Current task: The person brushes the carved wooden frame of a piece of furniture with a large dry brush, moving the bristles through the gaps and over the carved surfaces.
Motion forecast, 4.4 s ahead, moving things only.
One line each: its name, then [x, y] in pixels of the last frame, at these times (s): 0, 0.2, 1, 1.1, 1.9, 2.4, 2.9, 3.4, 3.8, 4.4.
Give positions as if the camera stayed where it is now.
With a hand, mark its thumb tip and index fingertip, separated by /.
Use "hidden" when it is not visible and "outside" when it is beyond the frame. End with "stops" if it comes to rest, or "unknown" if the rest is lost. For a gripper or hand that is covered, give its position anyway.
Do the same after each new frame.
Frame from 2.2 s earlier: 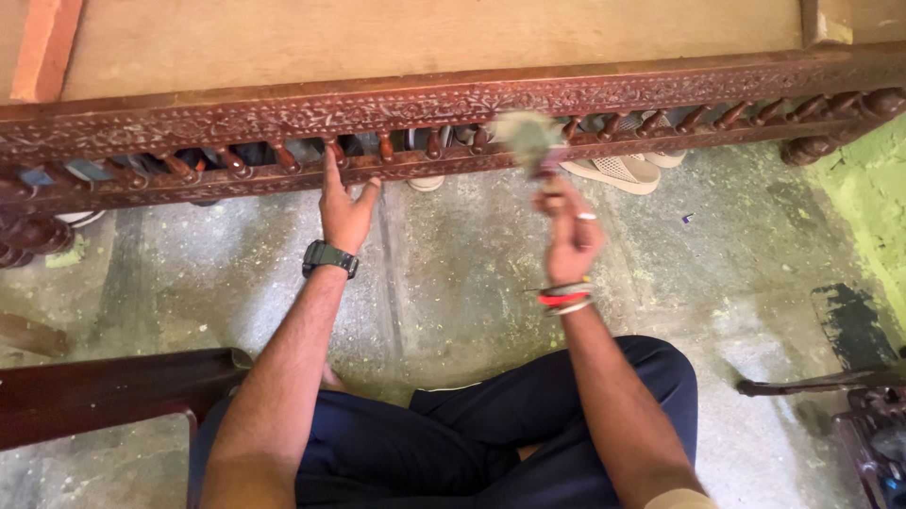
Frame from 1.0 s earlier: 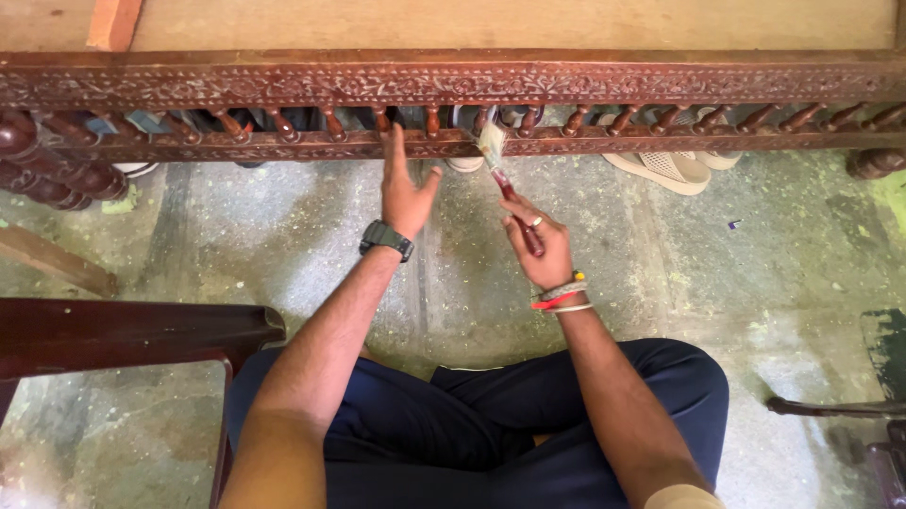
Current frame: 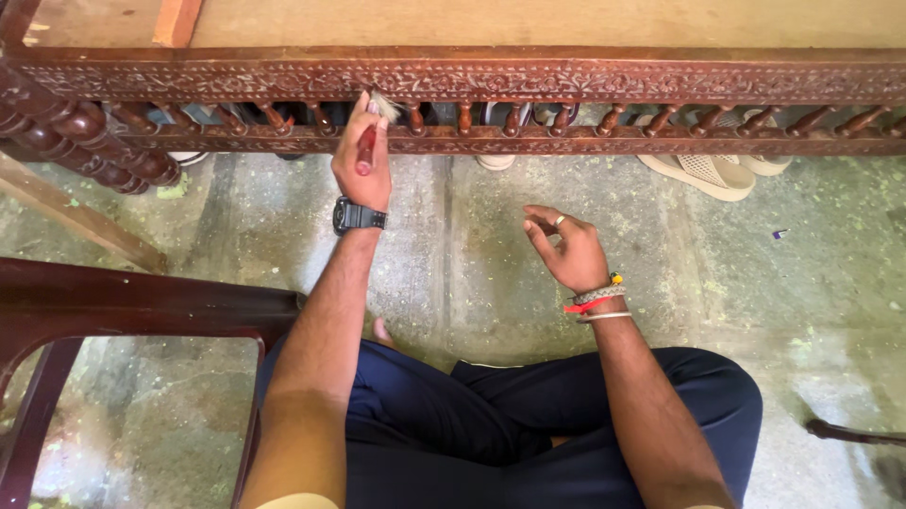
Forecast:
wide paintbrush with red handle: [371, 130] [396, 136] [354, 121] [315, 121] [368, 119] [252, 115] [379, 116] [334, 109] [273, 100] [265, 122]
left hand: [383, 124]/[379, 116] [411, 132]/[403, 116] [354, 107]/[353, 92] [314, 105]/[308, 85] [370, 109]/[357, 84] [257, 103]/[231, 86] [393, 110]/[380, 86] [337, 97]/[307, 71] [276, 97]/[249, 75] [276, 117]/[241, 99]
right hand: [528, 225]/[529, 208] [520, 234]/[520, 222] [517, 245]/[516, 237] stops

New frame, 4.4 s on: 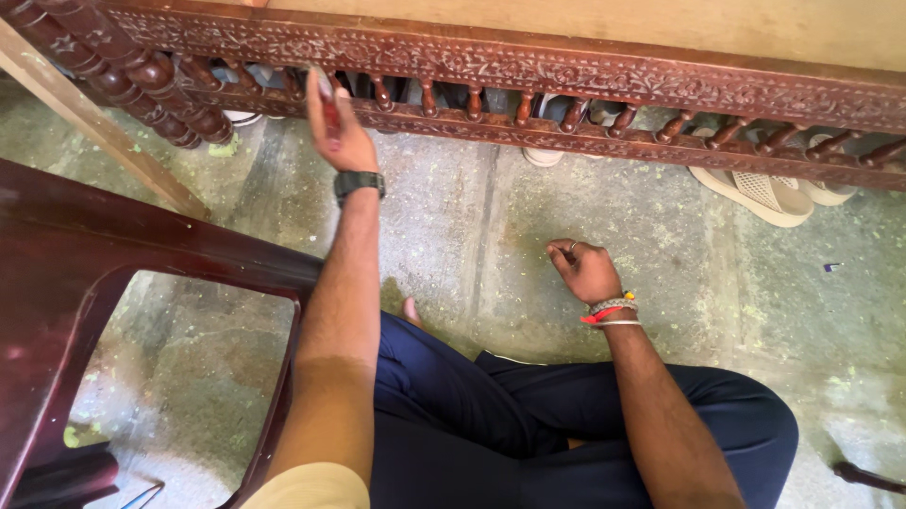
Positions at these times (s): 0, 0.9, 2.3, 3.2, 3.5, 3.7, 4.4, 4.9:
wide paintbrush with red handle: [327, 99] [363, 95] [397, 91] [447, 95] [381, 95] [322, 117] [421, 98] [367, 89]
left hand: [337, 95]/[309, 74] [375, 95]/[378, 82] [408, 78]/[382, 48] [465, 88]/[444, 53] [387, 74]/[360, 45] [321, 98]/[293, 86] [441, 86]/[429, 56] [376, 75]/[361, 51]

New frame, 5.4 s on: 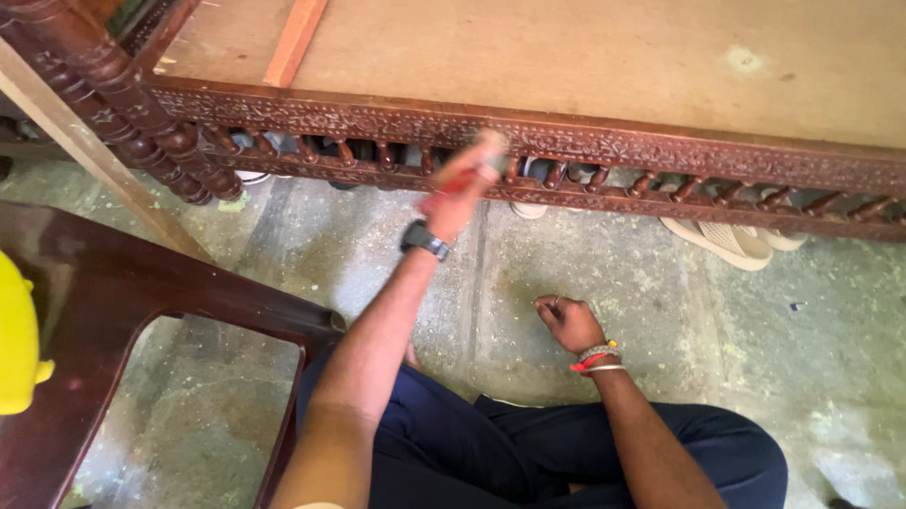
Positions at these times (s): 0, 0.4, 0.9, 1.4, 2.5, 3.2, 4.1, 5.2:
wide paintbrush with red handle: [469, 173] [374, 159] [471, 184] [377, 163] [392, 203] [405, 197] [579, 273] [605, 230]
left hand: [489, 167]/[490, 147] [381, 151]/[366, 127] [491, 181]/[495, 163] [382, 159]/[375, 140] [393, 200]/[382, 182] [416, 182]/[399, 168] [591, 330]/[597, 235] [460, 233]/[457, 190]
right hand: [539, 308]/[539, 301] [539, 308]/[538, 303] [537, 308]/[537, 303] [538, 308]/[537, 304] [540, 309]/[539, 302] [533, 310]/[532, 303] [565, 282]/[603, 234] [593, 232]/[601, 217]

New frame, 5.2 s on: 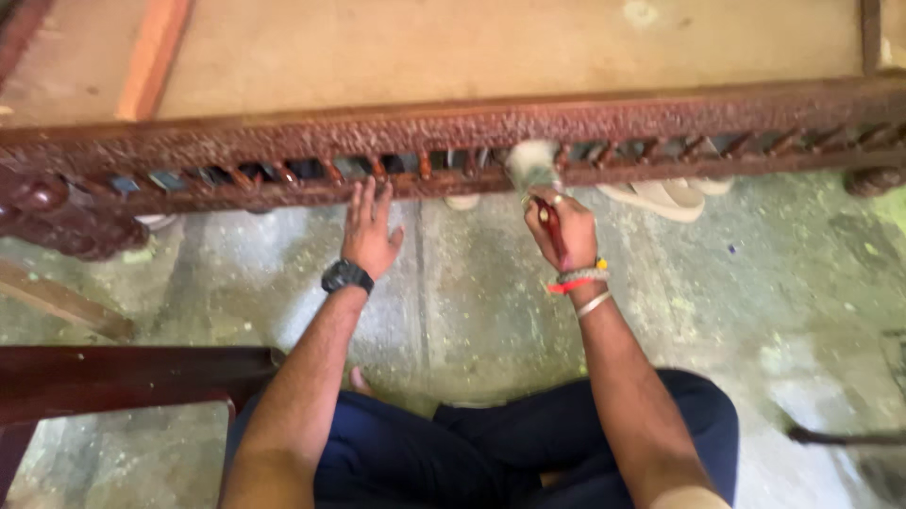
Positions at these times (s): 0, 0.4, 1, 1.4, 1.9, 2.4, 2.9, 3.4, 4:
wide paintbrush with red handle: [544, 201] [538, 201] [560, 185] [557, 184] [579, 182] [577, 183] [584, 180] [581, 187] [570, 179]
right hand: [533, 206]/[537, 189] [531, 210]/[540, 169] [547, 195]/[569, 166] [543, 193]/[562, 156] [558, 182]/[588, 151] [557, 182]/[598, 153] [573, 181]/[610, 151] [560, 187]/[595, 156] [559, 181]/[598, 151]

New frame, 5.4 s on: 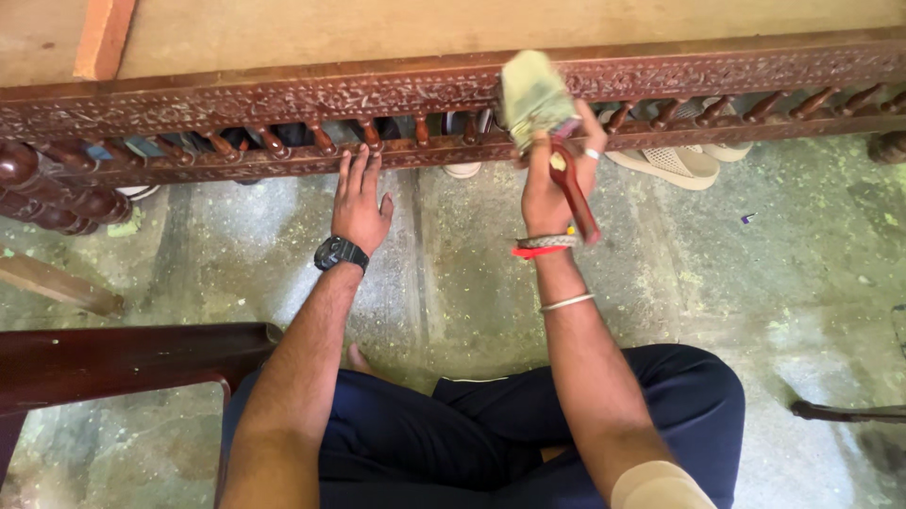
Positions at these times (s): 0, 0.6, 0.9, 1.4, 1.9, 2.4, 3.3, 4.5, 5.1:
wide paintbrush with red handle: [552, 139] [534, 150] [524, 152] [520, 155] [581, 154] [585, 162] [698, 146] [677, 141] [687, 162]
right hand: [541, 136]/[584, 106] [525, 148]/[566, 126] [504, 152]/[541, 116] [511, 153]/[552, 113] [574, 140]/[612, 117] [578, 149]/[611, 128] [694, 131]/[725, 123] [684, 128]/[709, 113] [688, 152]/[710, 143]

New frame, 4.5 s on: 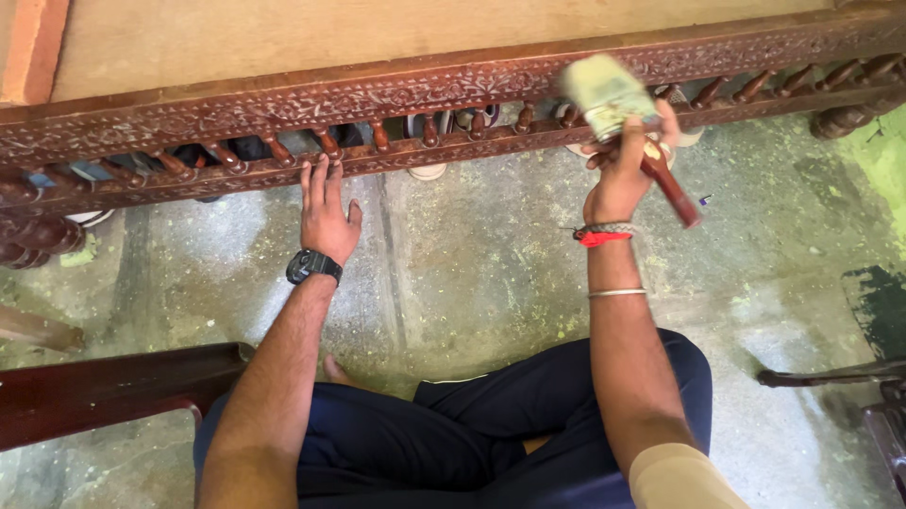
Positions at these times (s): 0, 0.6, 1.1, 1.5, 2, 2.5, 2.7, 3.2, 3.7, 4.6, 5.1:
wide paintbrush with red handle: [633, 133] [646, 152] [588, 148] [639, 144] [626, 140] [570, 136] [666, 138] [549, 141] [557, 144] [520, 152] [691, 141]
right hand: [638, 120]/[661, 104] [645, 142]/[665, 132] [593, 135]/[609, 116] [646, 128]/[647, 126] [633, 124]/[661, 110] [563, 128]/[588, 102] [663, 133]/[703, 129] [536, 141]/[569, 105] [542, 147]/[575, 118] [509, 159]/[539, 116] [678, 129]/[728, 128]

